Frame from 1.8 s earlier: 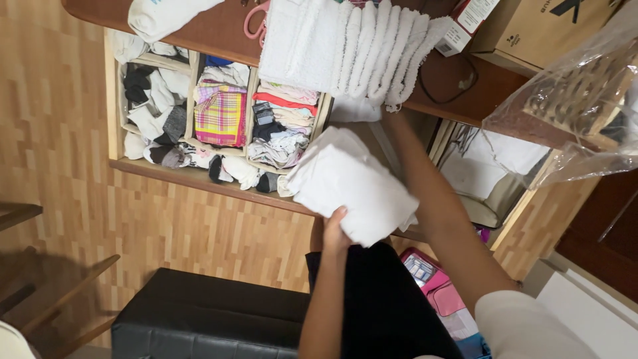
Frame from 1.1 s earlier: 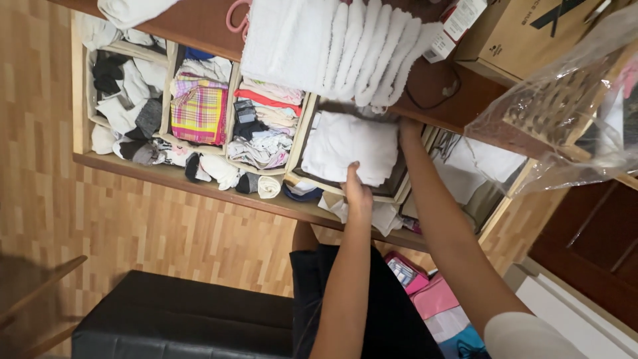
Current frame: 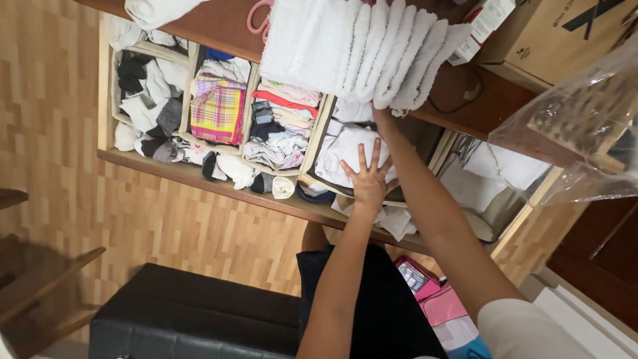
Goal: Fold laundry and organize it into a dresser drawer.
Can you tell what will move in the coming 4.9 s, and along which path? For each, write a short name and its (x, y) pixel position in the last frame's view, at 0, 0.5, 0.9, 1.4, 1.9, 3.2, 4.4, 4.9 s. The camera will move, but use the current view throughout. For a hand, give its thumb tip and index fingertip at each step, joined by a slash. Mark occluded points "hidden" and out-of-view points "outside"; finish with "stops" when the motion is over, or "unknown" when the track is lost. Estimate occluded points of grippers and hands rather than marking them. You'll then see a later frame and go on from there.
folded white garments: (354, 158) (373, 151) (372, 160) (372, 160) (372, 160) (372, 160) (349, 143) (353, 144)
stack of fluffy white towels: (357, 52) (357, 52) (357, 52) (336, 51) (341, 65) (311, 199) (223, 212) (254, 198)
left hand: (399, 184)/(392, 155) (370, 177)/(365, 133) (345, 118)/(327, 103) (291, 74)/(265, 48) (310, 109)/(280, 56) (284, 227)/(304, 199) (181, 235)/(207, 208) (188, 229)/(213, 204)
right hand: (375, 100)/(378, 96) (364, 173)/(374, 140) (398, 138)/(466, 99) (316, 109)/(374, 55) (338, 115)/(377, 88) (313, 257)/(308, 232) (372, 132)/(384, 140) (366, 154)/(378, 134)

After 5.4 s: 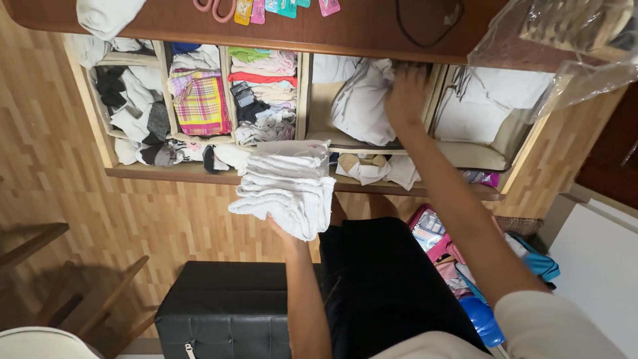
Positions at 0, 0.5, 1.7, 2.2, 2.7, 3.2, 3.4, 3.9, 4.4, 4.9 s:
folded white garments: (367, 102) (385, 104) (377, 77) (396, 96) (396, 96) (396, 96) (396, 96) (396, 96) (396, 96) hidden
stack of fluffy white towels: (286, 189) (296, 195) (353, 120) (334, 114) (343, 119) (338, 116) (332, 114) (332, 143) (332, 143) hidden
left hand: (257, 206)/(272, 182) (273, 212)/(287, 188) (340, 133)/(307, 136) (364, 127)/(359, 83) (351, 116)/(352, 86) (347, 134)/(352, 108) (343, 131)/(349, 103) (240, 214)/(212, 200) outside outside
right hand: (392, 89)/(402, 65) (373, 117)/(337, 102) (382, 74)/(375, 58) (372, 118)/(374, 59) (375, 121)/(375, 93) (350, 129)/(369, 109) (349, 125)/(368, 102) (322, 175)/(318, 164) outside outside

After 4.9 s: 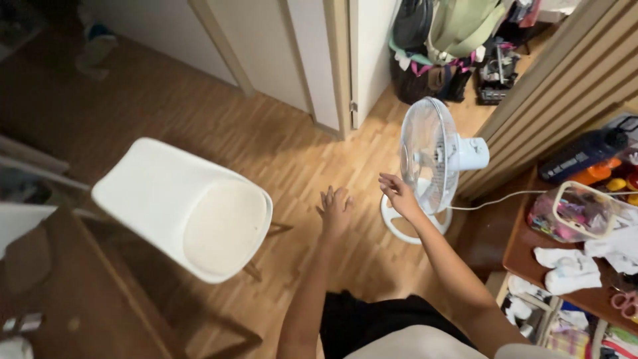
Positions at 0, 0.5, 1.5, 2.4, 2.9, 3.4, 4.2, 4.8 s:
left hand: (352, 201)/(343, 188) (359, 101)/(358, 88) (529, 13)/(537, 8) outside outside outside outside outside
right hand: (382, 187)/(381, 178) (398, 100)/(400, 98) (542, 29)/(544, 31) outside outside outside outside outside/(626, 11)

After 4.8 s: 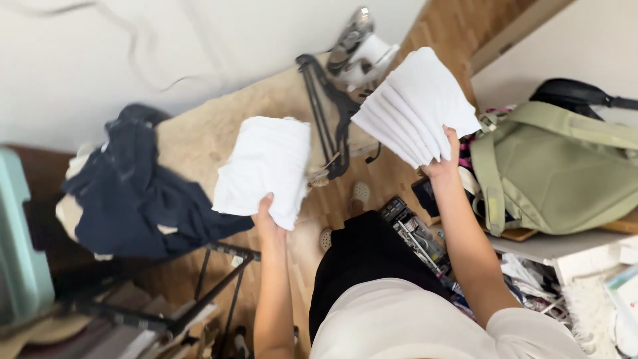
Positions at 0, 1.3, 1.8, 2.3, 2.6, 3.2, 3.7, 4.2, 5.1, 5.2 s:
thick stack of folded white cloths: (264, 170) outside outside outside outside outside outside outside outside outside
stack of flat white cloth squares: (417, 108) outside outside outside outside outside outside outside (126, 2) (132, 8)
left hand: (270, 196)/(261, 182) outside outside outside outside outside outside outside outside outside
right hand: (446, 126)/(424, 117) outside outside outside outside outside outside outside (112, 3)/(123, 12) (118, 10)/(125, 19)

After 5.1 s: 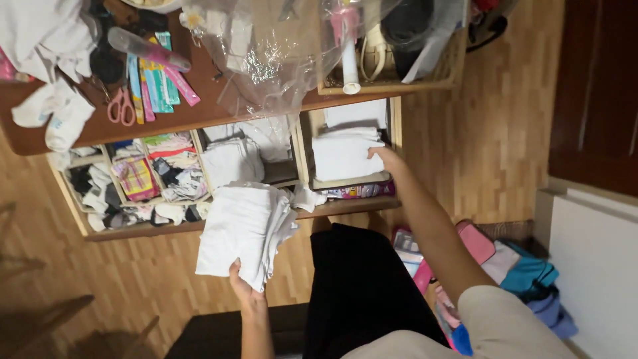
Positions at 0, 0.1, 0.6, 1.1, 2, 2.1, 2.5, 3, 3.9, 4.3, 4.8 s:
thick stack of folded white cloths: (245, 232) (253, 236) (269, 249) (274, 241) (241, 271) (224, 280) (128, 315) (110, 334) (110, 296) (146, 224) (102, 226)
stack of flat white cloth squares: (347, 154) (346, 152) (353, 142) (353, 146) (353, 144) stops
pair of white socks: (56, 113) (56, 113) (56, 113) (56, 113) (56, 113) (56, 113) (56, 113) (56, 113) (56, 113) (56, 113) (56, 145)
wooden drawer with dividers: (229, 170) (229, 170) (229, 170) (229, 170) (229, 170) (229, 170) (229, 170) (256, 165) (248, 168) (190, 188) (190, 188)
left hand: (236, 259)/(246, 247) (246, 263)/(255, 251) (268, 278)/(274, 267) (277, 272)/(283, 261) (256, 293)/(262, 278) (240, 299)/(247, 283) (163, 325)/(171, 305) (147, 342)/(156, 321) (153, 312)/(162, 294) (172, 248)/(186, 231) (124, 232)/(111, 229)
right hand: (366, 156)/(361, 150) (366, 153)/(364, 147) (333, 161)/(341, 131) (338, 176)/(340, 137) (330, 170)/(329, 145) (330, 166)/(331, 141) (315, 185)/(318, 179) (303, 206)/(300, 206) (284, 195)/(276, 196) (118, 126)/(121, 118) (78, 122)/(85, 112)

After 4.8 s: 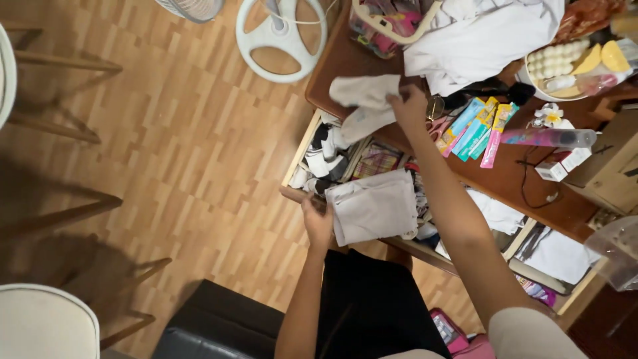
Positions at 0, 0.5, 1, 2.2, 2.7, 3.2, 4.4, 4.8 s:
pair of white socks: (366, 103) (326, 138) (319, 143) (299, 151) (330, 132) (343, 133) (324, 142) (335, 136)
left hand: (333, 203)/(317, 191) (308, 153)/(316, 147) (299, 158)/(307, 148) (269, 140)/(275, 139) (355, 156)/(339, 141) (347, 152)/(344, 140) (323, 158)/(323, 151) (349, 209)/(319, 204)
right hand: (390, 94)/(401, 91) (351, 147)/(353, 132) (327, 150)/(352, 114) (331, 143)/(324, 144) (359, 134)/(350, 132) (351, 144)/(351, 139) (380, 208)/(403, 177) (382, 204)/(408, 175)

